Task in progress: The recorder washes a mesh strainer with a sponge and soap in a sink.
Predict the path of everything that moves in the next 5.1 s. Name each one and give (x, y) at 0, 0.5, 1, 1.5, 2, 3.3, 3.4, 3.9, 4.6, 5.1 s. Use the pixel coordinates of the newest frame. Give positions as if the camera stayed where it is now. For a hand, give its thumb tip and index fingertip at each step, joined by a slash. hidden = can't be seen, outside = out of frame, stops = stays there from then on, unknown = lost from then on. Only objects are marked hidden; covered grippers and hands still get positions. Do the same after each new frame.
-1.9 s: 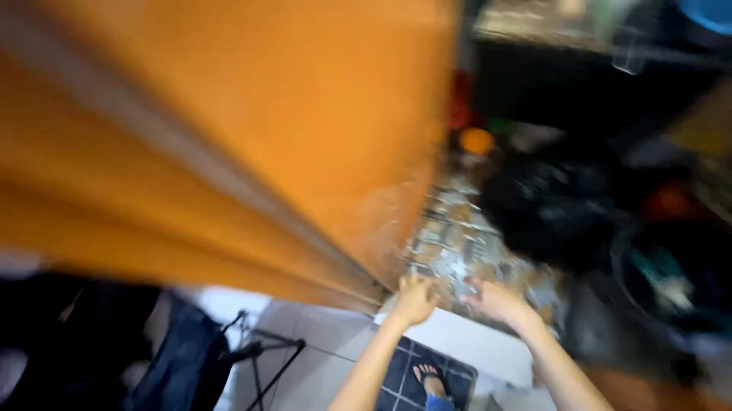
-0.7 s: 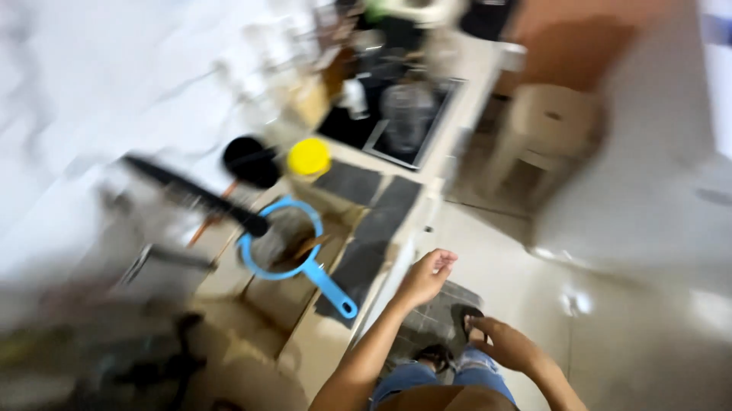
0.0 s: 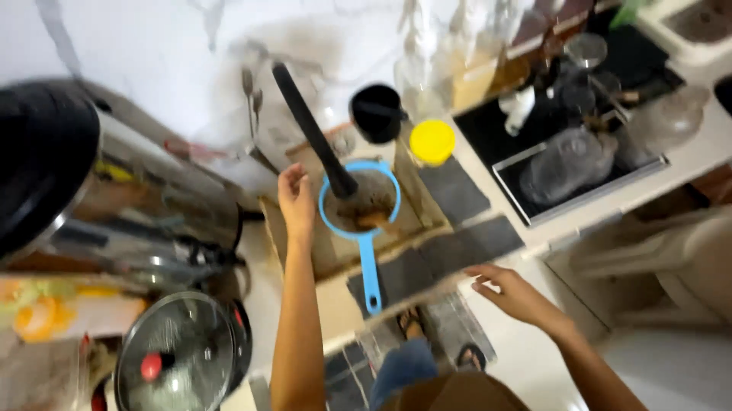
wooden spatula: (379, 221) (379, 221) (379, 221) (379, 221) (379, 221) (384, 225) (384, 224) (385, 222) (391, 221) (400, 224)
left hand: (305, 178)/(300, 169) (322, 146)/(327, 143) (294, 168)/(305, 172) (329, 192)/(338, 181) (345, 195)/(354, 194) (367, 197)/(363, 194) (369, 206)/(361, 190) (353, 211)/(359, 194) (370, 205)/(365, 199) (360, 216)/(362, 206)
right hand: (475, 287)/(466, 273) (403, 211)/(395, 204) (360, 216)/(354, 216) (350, 182)/(339, 181) (364, 206)/(364, 207) (412, 257)/(397, 226) (415, 254)/(400, 222) (423, 250)/(399, 219) (424, 249)/(405, 219) (436, 255)/(414, 224)

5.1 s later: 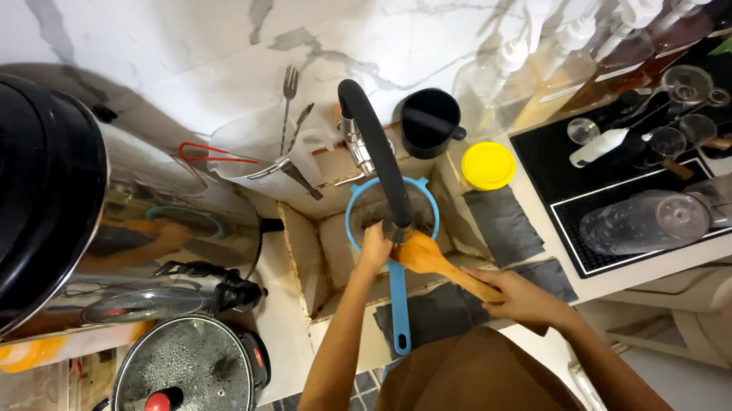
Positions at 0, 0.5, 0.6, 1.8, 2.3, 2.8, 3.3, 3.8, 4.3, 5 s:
blue mesh strainer: (392, 220) (392, 220) (392, 220) (392, 220) (392, 220) (392, 220) (392, 220) (392, 220) (392, 220) (413, 227)
wooden spatula: (451, 272) (455, 277) (457, 275) (440, 269) (433, 267) (436, 266) (419, 274) (459, 264) (524, 252) (527, 254)
left hand: (390, 236)/(394, 225) (391, 246)/(388, 237) (389, 244)/(387, 230) (369, 212)/(386, 217) (373, 219)/(388, 232) (373, 198)/(380, 218) (364, 212)/(395, 210) (378, 206)/(387, 212) (388, 272)/(384, 276) (345, 245)/(346, 238)
right hand: (485, 308)/(461, 265) (498, 314)/(468, 274) (497, 312)/(469, 270) (456, 304)/(444, 267) (456, 309)/(435, 276) (476, 309)/(442, 277) (434, 305)/(436, 270) (489, 309)/(485, 279) (538, 290)/(531, 258) (434, 251)/(433, 237)

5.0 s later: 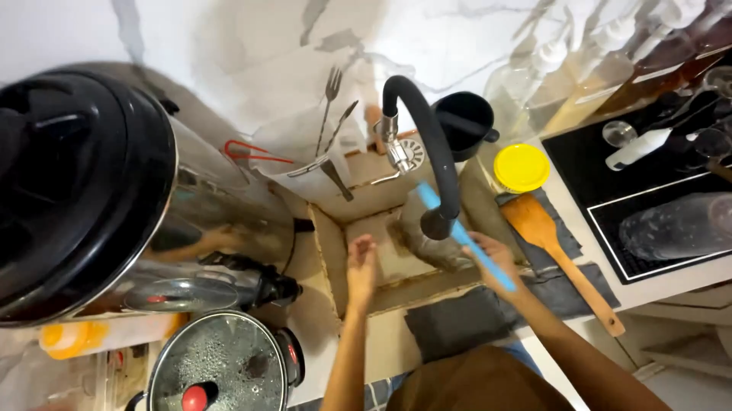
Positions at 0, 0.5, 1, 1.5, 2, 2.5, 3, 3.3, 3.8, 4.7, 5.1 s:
blue mesh strainer: (440, 228) (437, 233) (424, 238) (424, 239) (423, 242) (423, 240) (421, 244) (419, 239) (417, 243) (424, 243) (424, 245)
left hand: (373, 245)/(374, 238) (394, 234)/(396, 232) (405, 233)/(373, 226) (401, 245)/(375, 234) (415, 253)/(384, 233) (403, 249)/(376, 233) (404, 261)/(385, 236) (398, 245)/(389, 238) (400, 254)/(386, 248) (401, 257)/(382, 249) (383, 246)/(388, 241)
right hand: (463, 253)/(461, 239) (490, 236)/(477, 230) (474, 235)/(461, 230) (442, 246)/(449, 235) (442, 243)/(461, 228) (455, 250)/(470, 237) (402, 237)/(397, 210) (401, 240)/(398, 212) (394, 241)/(391, 206) (432, 231)/(433, 194) (425, 216)/(439, 196)

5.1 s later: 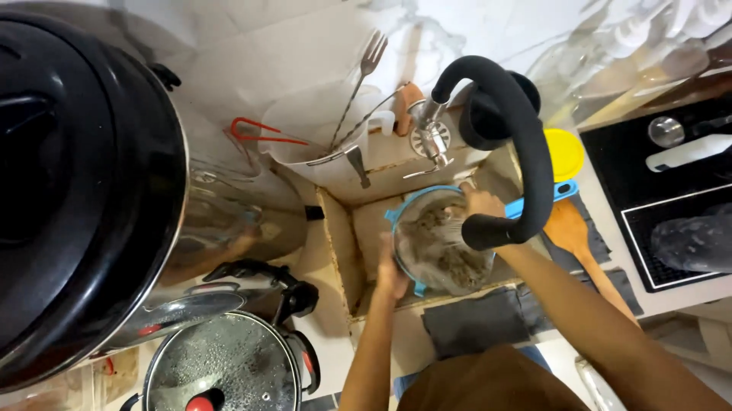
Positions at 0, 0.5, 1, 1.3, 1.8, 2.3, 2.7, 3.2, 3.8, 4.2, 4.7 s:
blue mesh strainer: (444, 240) (454, 247) (461, 246) (460, 248) (456, 245) (450, 245) (451, 247) (451, 245) (446, 243) (449, 237) (459, 267)
left hand: (400, 239)/(402, 231) (408, 226)/(433, 225) (399, 229)/(422, 227) (394, 239)/(413, 236) (418, 220)/(431, 218) (408, 224)/(420, 219) (409, 220)/(423, 217) (398, 228)/(414, 225) (389, 213)/(404, 213) (377, 228)/(378, 231) (398, 274)/(388, 259)
right hand: (448, 209)/(463, 188) (460, 214)/(467, 194) (479, 209)/(473, 186) (475, 214)/(473, 191) (474, 198)/(471, 184) (465, 211)/(469, 188) (463, 209)/(465, 195) (464, 214)/(463, 189) (464, 221)/(473, 186) (455, 233)/(459, 215) (425, 274)/(405, 249)

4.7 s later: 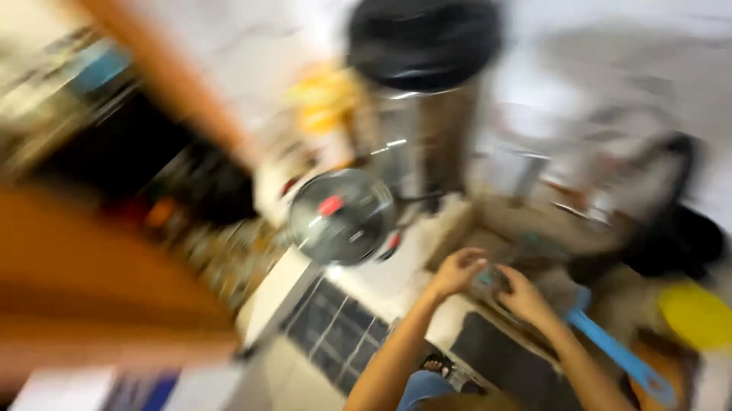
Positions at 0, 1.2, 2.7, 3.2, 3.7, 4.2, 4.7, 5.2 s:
blue mesh strainer: (535, 288) (535, 288) (535, 288) (535, 288) (535, 288) (535, 288) (523, 267) (532, 275)

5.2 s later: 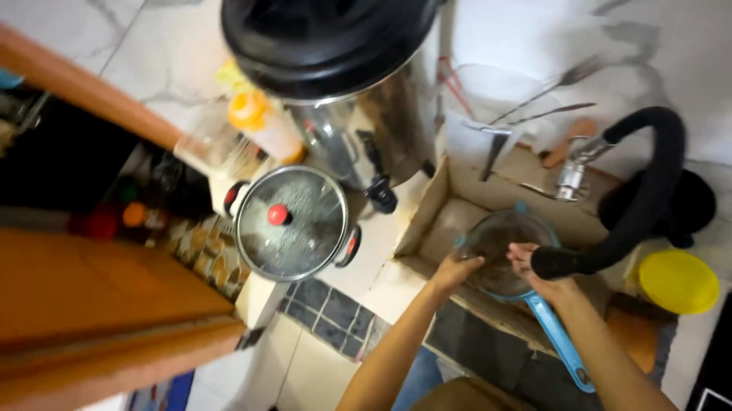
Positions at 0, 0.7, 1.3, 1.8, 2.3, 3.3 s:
left hand: (481, 259)/(481, 248) (337, 309)/(332, 294) (272, 389)/(270, 370) outside/(243, 398) (316, 326)/(316, 314) (475, 293)/(471, 273)

